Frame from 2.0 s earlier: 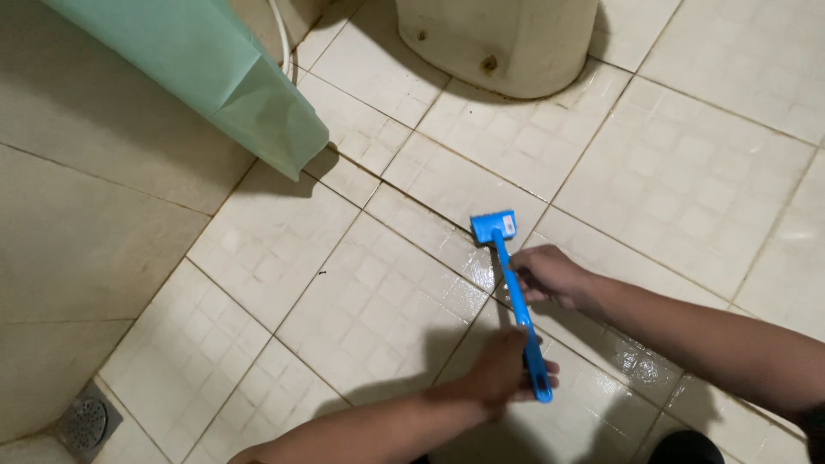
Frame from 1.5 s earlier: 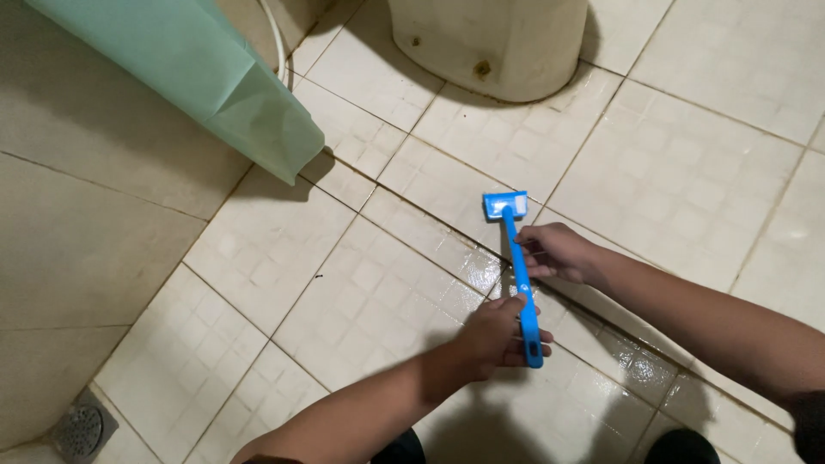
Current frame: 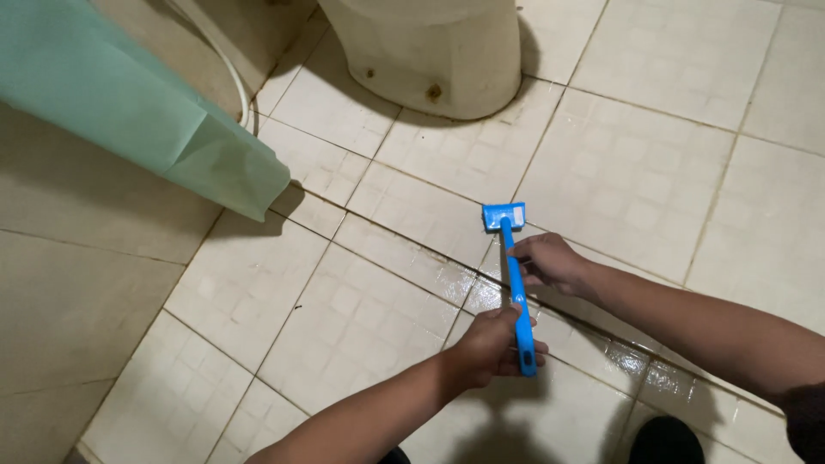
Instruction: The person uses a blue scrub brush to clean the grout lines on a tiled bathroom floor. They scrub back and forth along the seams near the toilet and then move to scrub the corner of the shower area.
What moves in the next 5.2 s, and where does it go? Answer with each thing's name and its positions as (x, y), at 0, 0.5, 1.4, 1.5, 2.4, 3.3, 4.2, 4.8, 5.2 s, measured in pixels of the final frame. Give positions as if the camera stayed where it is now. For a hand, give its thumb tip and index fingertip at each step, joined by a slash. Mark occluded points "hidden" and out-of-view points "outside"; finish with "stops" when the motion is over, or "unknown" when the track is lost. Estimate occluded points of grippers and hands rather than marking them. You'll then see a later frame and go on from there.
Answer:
blue long-handled scrub brush: (516, 280) (524, 335) (532, 333) (529, 346) (516, 317) (481, 279) (679, 381) (532, 348) (647, 437)
left hand: (517, 304)/(531, 322) (524, 372)/(541, 387) (528, 363)/(543, 381) (528, 377)/(542, 396) (517, 346)/(529, 361) (481, 299)/(500, 317) (678, 409)/(696, 440) (533, 387)/(544, 407) outside
right hand: (514, 250)/(507, 256) (519, 304)/(517, 309) (530, 298)/(525, 304) (525, 312)/(523, 316) (513, 285)/(510, 291) (478, 248)/(473, 252) (677, 338)/(663, 336) (533, 318)/(526, 318) (659, 400)/(649, 400)

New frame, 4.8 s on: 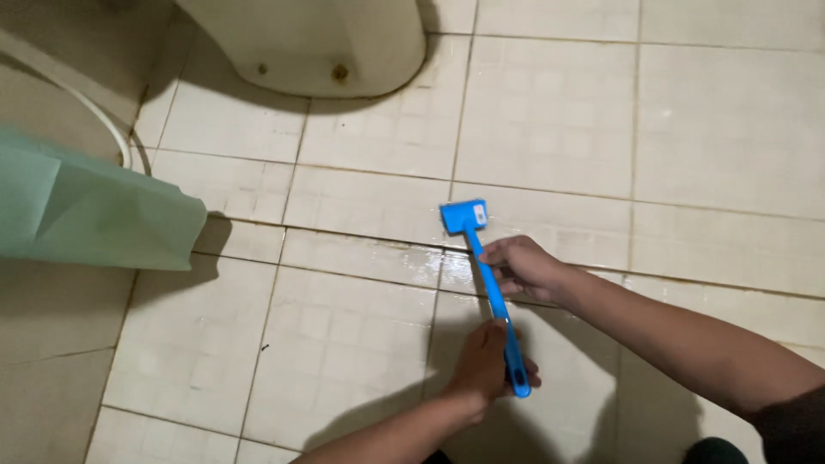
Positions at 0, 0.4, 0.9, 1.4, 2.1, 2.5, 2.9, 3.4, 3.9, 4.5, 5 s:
blue long-handled scrub brush: (491, 286) (605, 332) (601, 340) (517, 289) (499, 259) (504, 283) (511, 314) (497, 268) (500, 282) (596, 325) (569, 321)
left hand: (500, 322)/(515, 336) (608, 371)/(618, 392) (605, 378)/(615, 395) (527, 321)/(543, 335) (504, 289)/(521, 305) (514, 320)/(528, 331) (520, 352)/(536, 366) (505, 296)/(523, 313) (502, 312)/(524, 334) (584, 355)/(598, 387) (567, 355)/(585, 382)
right hand: (485, 258)/(479, 260) (608, 297)/(600, 300) (602, 301)/(592, 305) (509, 251)/(505, 258) (496, 227)/(494, 234) (498, 251)/(497, 259) (505, 280)/(503, 286) (492, 236)/(486, 243) (498, 247)/(484, 254) (604, 294)/(579, 296) (571, 291)/(554, 289)

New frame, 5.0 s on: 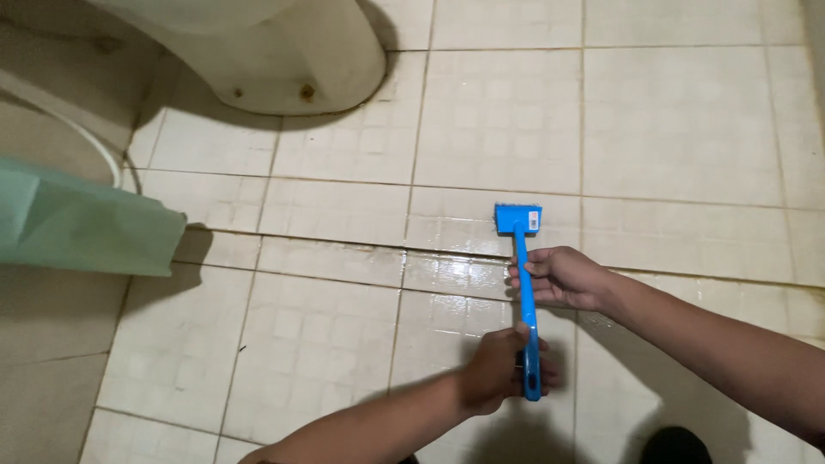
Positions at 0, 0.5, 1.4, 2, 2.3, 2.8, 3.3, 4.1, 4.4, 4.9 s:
blue long-handled scrub brush: (526, 291) (456, 275) (561, 298) (522, 284) (479, 276) (477, 279) (550, 314) (497, 301) (448, 278) (491, 302)
left hand: (524, 322)/(543, 347) (458, 305)/(482, 321) (555, 326)/(571, 355) (517, 313)/(540, 337) (477, 305)/(499, 323) (477, 304)/(497, 325) (541, 343)/(560, 372) (494, 328)/(514, 353) (447, 306)/(472, 326) (486, 327)/(507, 355)
right hand: (527, 263)/(513, 264) (451, 247)/(439, 251) (566, 269)/(550, 271) (523, 254)/(508, 258) (477, 246)/(463, 250) (474, 245)/(463, 253) (552, 281)/(538, 287) (495, 268)/(482, 272) (444, 247)/(434, 255) (491, 268)/(478, 274)

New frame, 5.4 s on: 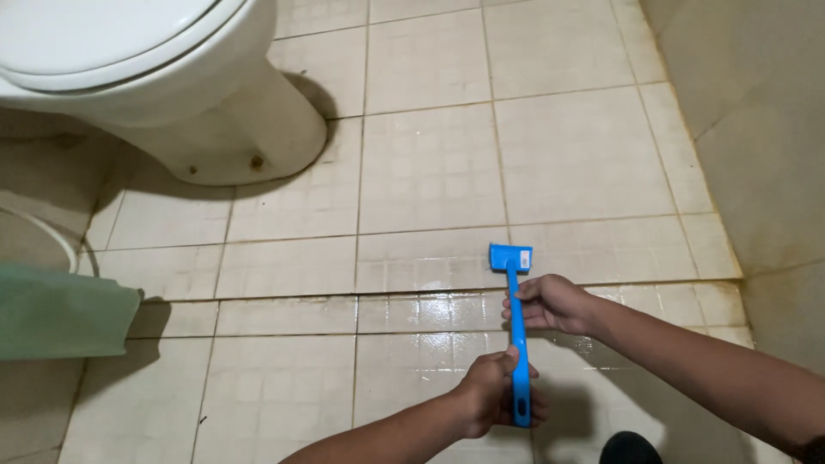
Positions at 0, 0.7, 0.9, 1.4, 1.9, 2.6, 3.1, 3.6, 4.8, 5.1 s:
blue long-handled scrub brush: (509, 298) (481, 319) (453, 316) (431, 311) (498, 327) (491, 319) (484, 305) (477, 311) (492, 345) (493, 335)
left hand: (512, 347)/(531, 375) (492, 360)/(501, 360) (464, 357)/(474, 355) (435, 340)/(455, 345) (497, 359)/(513, 370) (491, 348)/(509, 362) (486, 335)/(502, 346) (479, 337)/(497, 350) (503, 396)/(515, 399) (501, 377)/(516, 383)
right hand: (520, 290)/(508, 296) (478, 283)/(471, 291) (450, 280)/(444, 289) (424, 277)/(420, 285) (496, 289)/(490, 298) (489, 282)/(484, 291) (481, 270)/(478, 279) (474, 276)/(468, 285) (489, 311)/(477, 318) (489, 300)/(477, 309)

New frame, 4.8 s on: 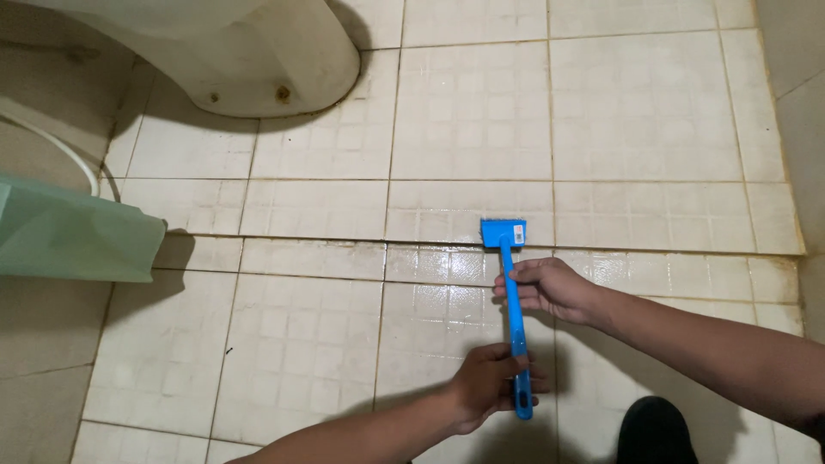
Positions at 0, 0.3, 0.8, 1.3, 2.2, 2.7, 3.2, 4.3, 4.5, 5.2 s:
blue long-handled scrub brush: (514, 307) (516, 297) (473, 268) (492, 272) (463, 269) (449, 259) (524, 279) (436, 260) (436, 262) (532, 286)
left hand: (522, 358)/(534, 362) (522, 339)/(536, 346) (478, 304)/(492, 307) (490, 293)/(502, 294) (461, 295)/(470, 292) (448, 281)/(458, 278) (525, 299)/(530, 303) (437, 276)/(446, 278) (436, 276)/(448, 274) (535, 298)/(542, 304)
right hand: (514, 272)/(500, 278) (514, 261)/(501, 268) (471, 235)/(461, 239) (494, 240)/(482, 244) (465, 233)/(453, 241) (449, 222)/(438, 231) (530, 242)/(516, 248) (434, 224)/(425, 234) (433, 222)/(423, 231) (539, 245)/(524, 253)

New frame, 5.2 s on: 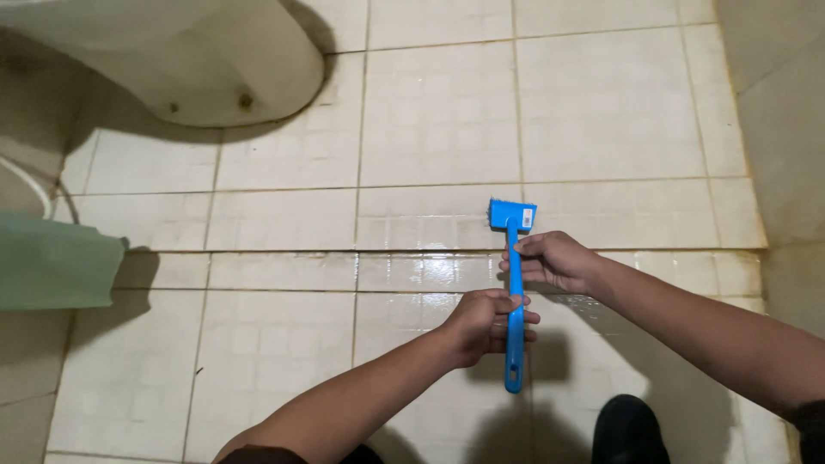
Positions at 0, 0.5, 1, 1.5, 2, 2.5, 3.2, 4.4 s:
blue long-handled scrub brush: (516, 286) (511, 286) (451, 271) (433, 268) (509, 286) (526, 274) (515, 284) (491, 268)
left hand: (518, 298)/(526, 304) (512, 299)/(520, 303) (450, 285)/(463, 283) (429, 280)/(445, 276) (509, 299)/(521, 301) (528, 282)/(540, 289) (523, 295)/(529, 299) (490, 291)/(507, 292)
right hand: (521, 244)/(506, 252) (514, 242)/(501, 252) (448, 230)/(437, 240) (426, 228)/(419, 237) (508, 243)/(496, 253) (523, 228)/(515, 234) (510, 239)/(499, 247) (490, 230)/(476, 237)

